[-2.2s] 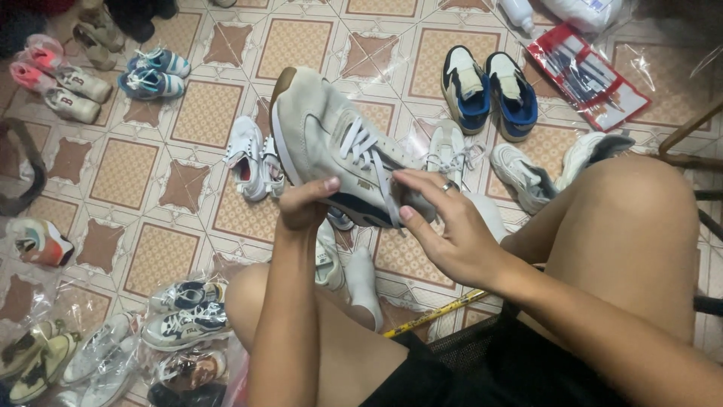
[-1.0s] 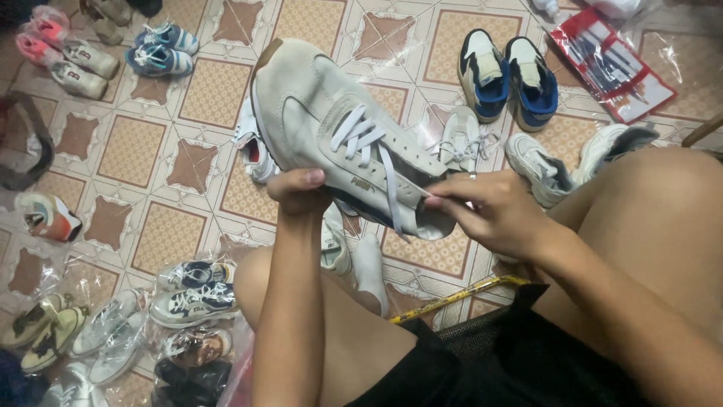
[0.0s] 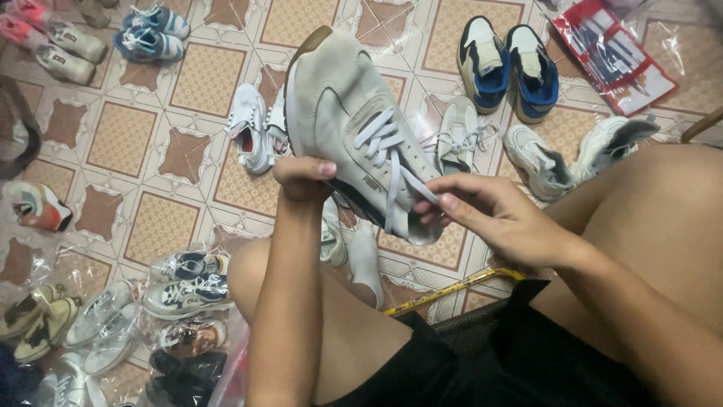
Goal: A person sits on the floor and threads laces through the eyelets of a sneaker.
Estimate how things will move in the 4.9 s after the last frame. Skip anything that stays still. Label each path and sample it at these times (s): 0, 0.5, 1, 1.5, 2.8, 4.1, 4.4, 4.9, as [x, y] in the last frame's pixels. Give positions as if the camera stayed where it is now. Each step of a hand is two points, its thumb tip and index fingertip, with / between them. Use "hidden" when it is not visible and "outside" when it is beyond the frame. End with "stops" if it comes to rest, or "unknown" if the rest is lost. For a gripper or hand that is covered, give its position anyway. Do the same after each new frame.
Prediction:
grey and white Puma sneaker: [356, 138] [386, 157] [393, 167] [396, 163] [392, 151] [399, 154] [402, 156] [400, 148]
white flat shoelace: [398, 164] [413, 180] [423, 188] [431, 179] [428, 169] [427, 170] [430, 169] [436, 166]
left hand: [326, 177]/[326, 95] [376, 204]/[386, 124] [375, 209]/[368, 116] [375, 208]/[367, 118] [376, 193]/[365, 111] [381, 199]/[375, 113] [387, 194]/[386, 89] [384, 186]/[388, 82]
right hand: [446, 204]/[419, 194] [420, 196]/[415, 187] [427, 201]/[424, 206] [444, 184]/[434, 188] [437, 186]/[433, 166] [422, 188]/[426, 176] [428, 180]/[429, 175] [453, 175]/[440, 170]

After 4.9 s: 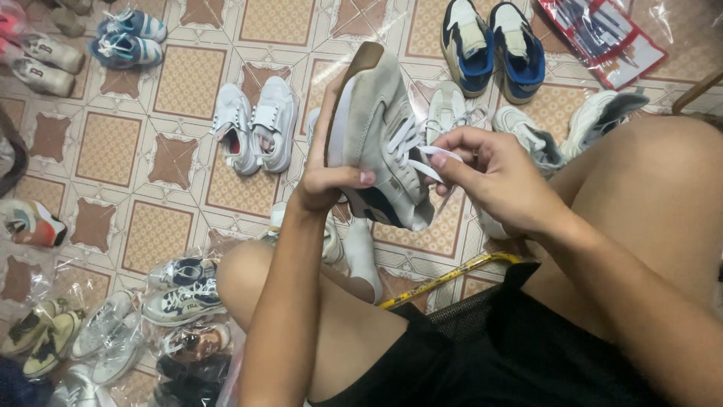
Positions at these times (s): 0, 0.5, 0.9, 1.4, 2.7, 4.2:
grey and white Puma sneaker: [378, 139] [368, 134] [360, 127] [359, 124] [369, 137] [430, 139]
white flat shoelace: [418, 155] [416, 154] [415, 140] [464, 125] [408, 156] [461, 140]
left hand: [364, 180]/[361, 70] [351, 179]/[345, 75] [345, 177]/[335, 89] [349, 151]/[330, 60] [352, 182]/[350, 127] [448, 180]/[418, 88]
right hand: [435, 163]/[423, 158] [433, 175]/[418, 180] [493, 142]/[481, 161] [643, 143]/[614, 183] [418, 176]/[445, 174] [437, 167]/[480, 168]

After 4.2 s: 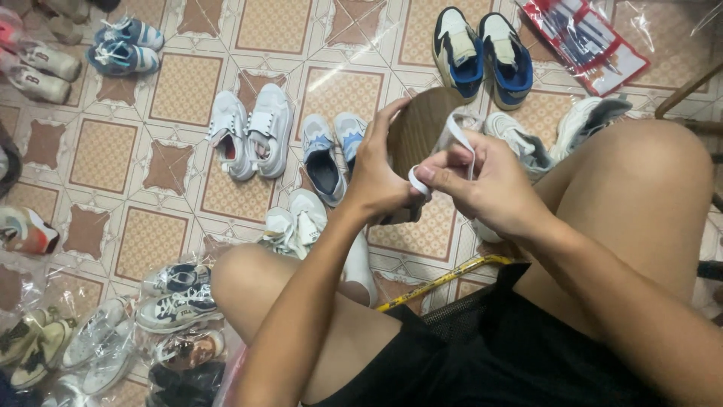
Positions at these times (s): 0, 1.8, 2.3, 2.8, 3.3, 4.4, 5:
grey and white Puma sneaker: [420, 141] [371, 152] [391, 154] [391, 153] [393, 152] [392, 153] [398, 158]
white flat shoelace: [450, 141] [406, 148] [408, 136] [406, 135] [408, 135] [410, 139] [415, 144]
left hand: [438, 180]/[408, 93] [338, 111]/[356, 87] [346, 109]/[374, 102] [349, 108]/[384, 103] [349, 103]/[385, 100] [354, 112]/[378, 99] [358, 115]/[385, 109]
right hand: [427, 167]/[468, 167] [668, 37]/[658, 17] [430, 145]/[447, 133] [421, 150]/[435, 142] [425, 141]/[439, 135] [417, 162]/[425, 149] [430, 149]/[433, 157]

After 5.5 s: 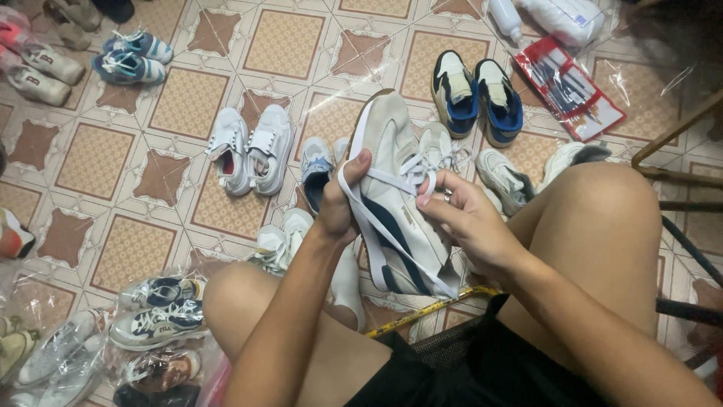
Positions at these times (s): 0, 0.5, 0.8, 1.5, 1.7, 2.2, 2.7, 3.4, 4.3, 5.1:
grey and white Puma sneaker: [398, 194] [393, 194] [392, 199] [387, 202] [377, 195] [352, 183] [318, 175] [256, 173] [310, 178] [339, 181]
white flat shoelace: [413, 184] [410, 186] [409, 191] [411, 195] [405, 194] [400, 190] [396, 172] [369, 159] [325, 168] [335, 180]
left hand: [364, 154]/[379, 131] [346, 149]/[379, 135] [346, 150]/[382, 138] [348, 152]/[378, 154] [331, 147]/[360, 145] [315, 145]/[343, 143] [269, 145]/[289, 117] [169, 170]/[197, 120] [236, 161]/[263, 127] [312, 157]/[294, 137]
right hand: [420, 198]/[424, 193] [432, 208]/[419, 190] [423, 221]/[417, 197] [434, 222]/[450, 231] [444, 209]/[471, 225] [534, 192]/[533, 195] [643, 124]/[667, 137] [656, 68]/[673, 72] [425, 157]/[412, 149] [378, 190]/[341, 171]

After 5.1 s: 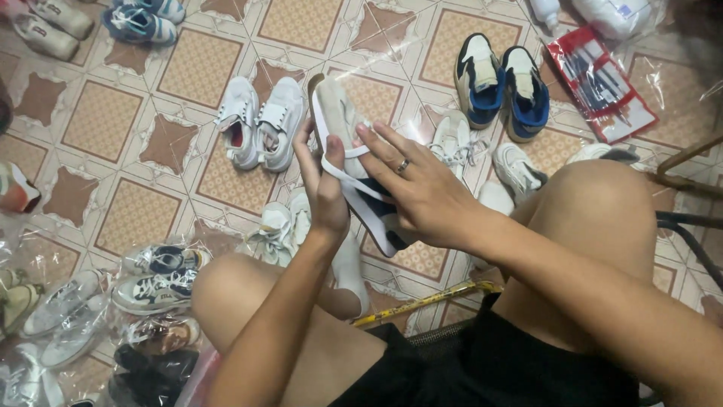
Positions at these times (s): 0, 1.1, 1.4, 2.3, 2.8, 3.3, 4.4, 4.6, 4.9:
grey and white Puma sneaker: [352, 164] [302, 156] [296, 160] [359, 168] [387, 185] [399, 184] stops
white flat shoelace: [348, 164] hidden hidden hidden [433, 209] [442, 204] [439, 201] stops
left hand: [326, 137]/[308, 114] [230, 114]/[261, 93] [219, 116]/[256, 91] [304, 165]/[321, 122] [320, 184]/[345, 141] [337, 184]/[361, 144] [343, 179]/[374, 142] stops

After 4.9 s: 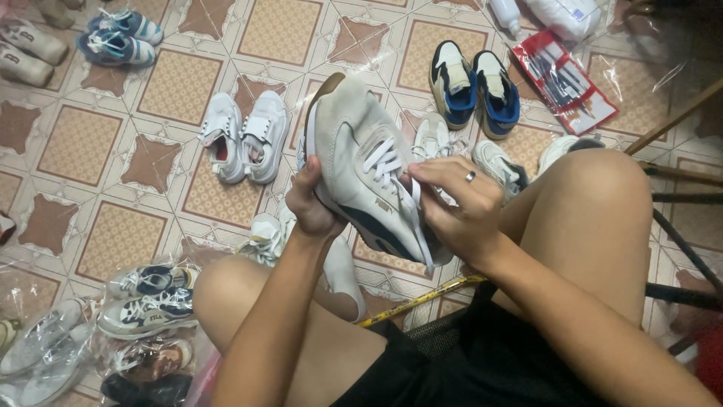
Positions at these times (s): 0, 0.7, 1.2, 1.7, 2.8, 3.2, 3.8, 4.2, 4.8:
grey and white Puma sneaker: [367, 173] [382, 176] [381, 173] [382, 175] [378, 173] [376, 177] [370, 175] [365, 176] [363, 169]
white flat shoelace: [400, 181] [412, 195] [414, 188] [414, 190] [417, 184] [411, 186] [409, 186] [404, 180] [397, 169]
left hand: [311, 166]/[341, 131] [346, 166]/[355, 116] [337, 172]/[346, 125] [343, 171]/[351, 123] [323, 173]/[351, 144] [311, 167]/[346, 134] [293, 156]/[331, 120] [284, 152]/[333, 115] [289, 149]/[321, 115]
right hand: [416, 171]/[408, 174] [418, 197]/[422, 159] [421, 188]/[420, 159] [417, 189]/[422, 174] [438, 170]/[430, 164] [433, 183]/[430, 182] [440, 193]/[440, 200] [432, 179]/[425, 180] [422, 156]/[414, 168]

